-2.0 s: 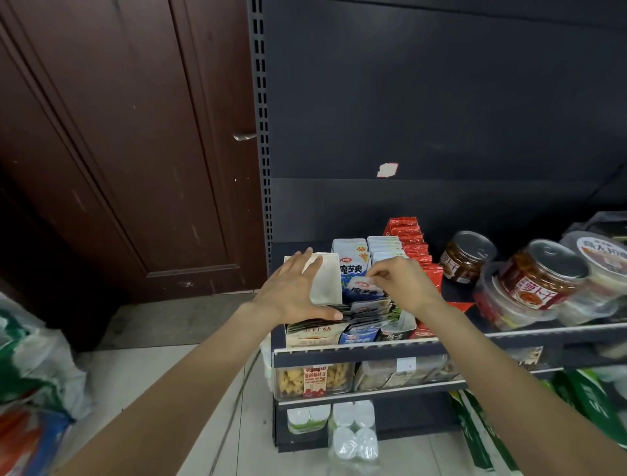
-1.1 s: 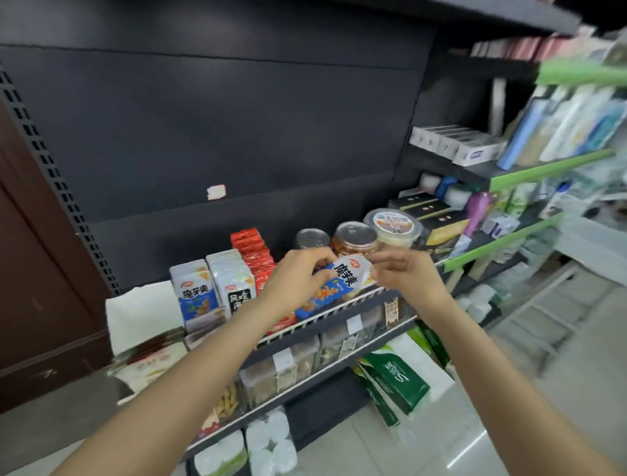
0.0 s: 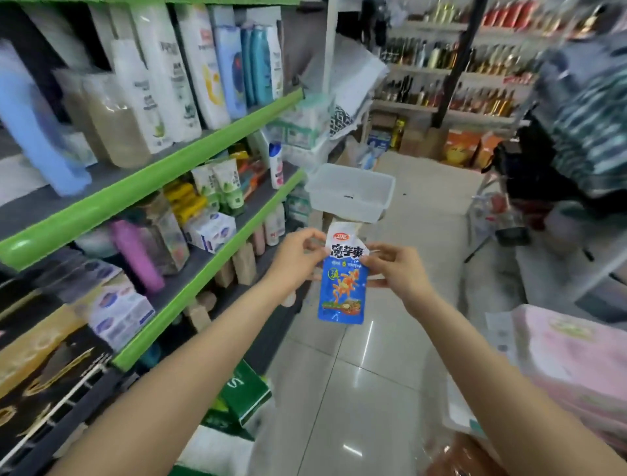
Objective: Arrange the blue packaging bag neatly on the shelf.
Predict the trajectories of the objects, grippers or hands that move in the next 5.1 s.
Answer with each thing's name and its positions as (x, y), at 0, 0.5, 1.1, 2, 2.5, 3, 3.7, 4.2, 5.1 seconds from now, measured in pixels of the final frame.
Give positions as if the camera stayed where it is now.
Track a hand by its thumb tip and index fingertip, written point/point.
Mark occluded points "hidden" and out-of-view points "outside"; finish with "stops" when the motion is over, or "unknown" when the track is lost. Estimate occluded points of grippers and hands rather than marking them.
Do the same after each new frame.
blue and white snack packet: (343, 275) (398, 177) (369, 165) (355, 182) (364, 164) hidden hidden hidden hidden
left hand: (325, 250)/(329, 244) (382, 172)/(383, 164) (360, 172)/(357, 165) (342, 187)/(340, 188) (324, 170)/(323, 175) (252, 244)/(247, 252) outside unknown
right hand: (362, 261)/(360, 253) (405, 175)/(403, 170) (373, 173)/(371, 166) (361, 190)/(358, 190) (340, 171)/(338, 176) (266, 228)/(262, 233) outside unknown

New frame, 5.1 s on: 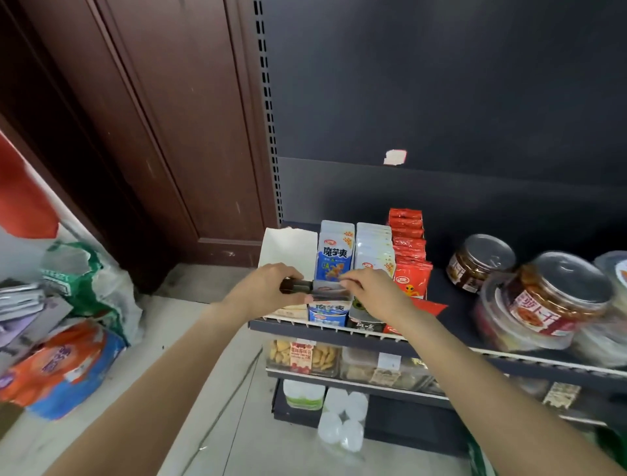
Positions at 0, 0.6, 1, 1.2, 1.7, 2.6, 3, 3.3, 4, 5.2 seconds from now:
blue and white snack packet: (330, 288) (331, 273) (335, 232) (337, 221) (348, 226) (342, 230) (341, 237) (337, 243) (331, 258) (319, 263)
left hand: (311, 299)/(302, 279) (302, 285)/(299, 279) (306, 253)/(308, 247) (300, 237)/(298, 237) (301, 226)/(308, 204) (301, 246)/(309, 225) (288, 230)/(296, 225) (303, 244)/(297, 221) (299, 250)/(298, 221) (284, 289)/(288, 273)
right hand: (343, 280)/(337, 276) (347, 268)/(344, 270) (371, 213)/(365, 216) (390, 207)/(382, 210) (387, 232)/(386, 206) (392, 217)/(373, 208) (372, 209)/(368, 206) (362, 220)/(357, 219) (351, 232)/(343, 234) (336, 279)/(331, 276)

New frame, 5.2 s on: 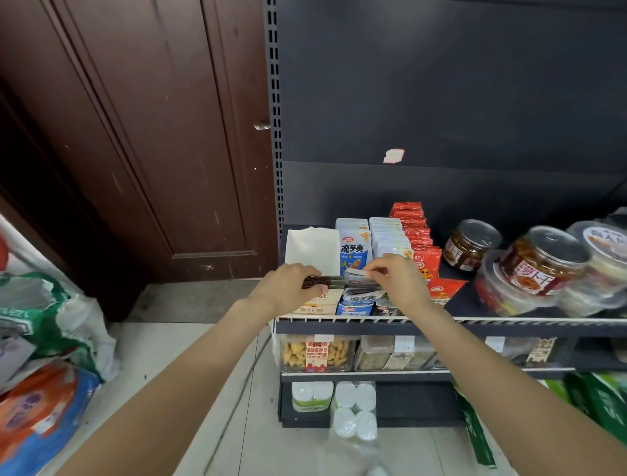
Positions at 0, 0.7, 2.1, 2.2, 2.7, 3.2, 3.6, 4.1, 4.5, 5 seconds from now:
blue and white snack packet: (359, 276) (380, 226) (363, 226) (363, 228) (372, 238) (357, 250) (357, 246) (355, 257) stops
blue and white snack packet: hidden hidden hidden hidden hidden hidden hidden (359, 279) (368, 268) (367, 223)
left hand: (326, 284)/(321, 270) (327, 224)/(333, 240) (323, 244)/(324, 217) (328, 246)/(326, 227) (332, 256)/(321, 220) (328, 251)/(321, 218) (330, 248)/(325, 223) (329, 280)/(321, 273) (324, 274)/(317, 273) (326, 224)/(332, 236)
right hand: (370, 269)/(363, 268) (412, 209)/(409, 204) (406, 221)/(396, 207) (407, 216)/(395, 208) (386, 221)/(382, 215) (365, 227)/(358, 233) (363, 234)/(357, 228) (369, 270)/(358, 270) (373, 259)/(370, 261) (392, 198)/(388, 203)

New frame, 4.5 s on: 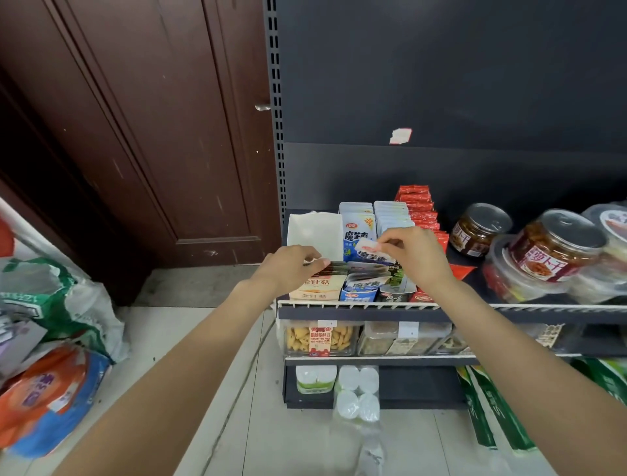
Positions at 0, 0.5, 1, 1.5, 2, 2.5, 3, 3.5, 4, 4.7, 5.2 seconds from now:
blue and white snack packet: (372, 253) (373, 204) (349, 209) (357, 197) (361, 205) (370, 203) (363, 228) (358, 233) (360, 249) stops
blue and white snack packet: hidden hidden hidden hidden hidden hidden hidden hidden (356, 265) (379, 248) (379, 234)
left hand: (327, 259)/(320, 258) (329, 207)/(335, 220) (313, 211)/(309, 204) (322, 211)/(309, 167) (327, 218)/(324, 193) (335, 240)/(321, 201) (337, 242)/(322, 200) (338, 235)/(325, 199) (330, 265)/(322, 258) (334, 239)/(333, 237) (339, 232)/(341, 229)
right hand: (377, 244)/(374, 246) (398, 179)/(394, 184) (385, 214)/(378, 208) (389, 218)/(392, 176) (403, 207)/(392, 189) (397, 195)/(393, 191) (374, 217)/(369, 215) (372, 220)/(364, 206) (370, 259)/(357, 256) (412, 222)/(401, 218) (429, 222)/(419, 229)

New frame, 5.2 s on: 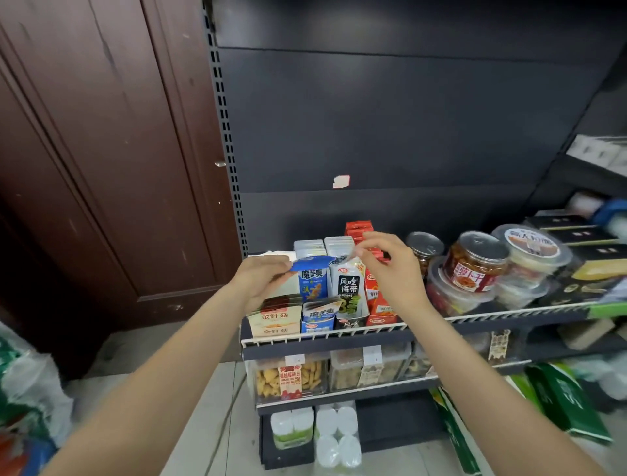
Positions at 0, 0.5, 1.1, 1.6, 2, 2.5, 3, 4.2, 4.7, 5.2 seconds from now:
blue and white snack packet: (321, 262) (327, 264) (322, 259) (325, 255) (314, 264) (309, 272) (313, 278) stops
blue and white snack packet: hidden hidden hidden hidden hidden hidden hidden hidden (322, 297) (323, 254)
left hand: (290, 265)/(292, 263) (292, 272)/(288, 239) (292, 270)/(289, 245) (290, 268)/(282, 237) (289, 272)/(284, 239) (289, 272)/(284, 239) (294, 296)/(289, 282) (291, 296)/(287, 290) (290, 298)/(286, 290) (289, 264)/(290, 271)
right hand: (358, 248)/(351, 254) (363, 276)/(363, 245) (360, 258)/(352, 243) (345, 239)/(343, 236) (324, 250)/(320, 248) (326, 253)/(321, 257) (319, 292)/(315, 287) (325, 297)/(321, 288) (329, 296)/(331, 301) (348, 237)/(342, 236)

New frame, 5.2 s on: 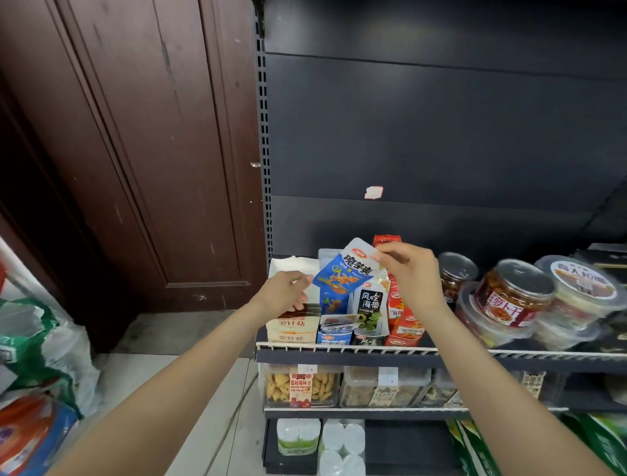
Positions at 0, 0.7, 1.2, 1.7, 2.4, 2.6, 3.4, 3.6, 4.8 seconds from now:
blue and white snack packet: (347, 268) (353, 265) (351, 267) (352, 273) (338, 293) (336, 294) (335, 289) stops
blue and white snack packet: hidden hidden hidden hidden hidden hidden hidden (334, 314) (351, 269)
left hand: (311, 273)/(311, 280) (314, 266)/(314, 243) (313, 278)/(314, 233) (317, 281)/(315, 264) (305, 311)/(305, 299) (305, 308)/(306, 299) (304, 308)/(304, 298) (305, 309)/(303, 300) (320, 275)/(316, 265)
right hand: (375, 253)/(369, 251) (393, 260)/(385, 258) (384, 281)/(386, 242) (393, 260)/(386, 253) (351, 276)/(343, 271) (359, 281)/(346, 274) (354, 309)/(345, 315) (352, 304)/(340, 303) (395, 262)/(389, 254)

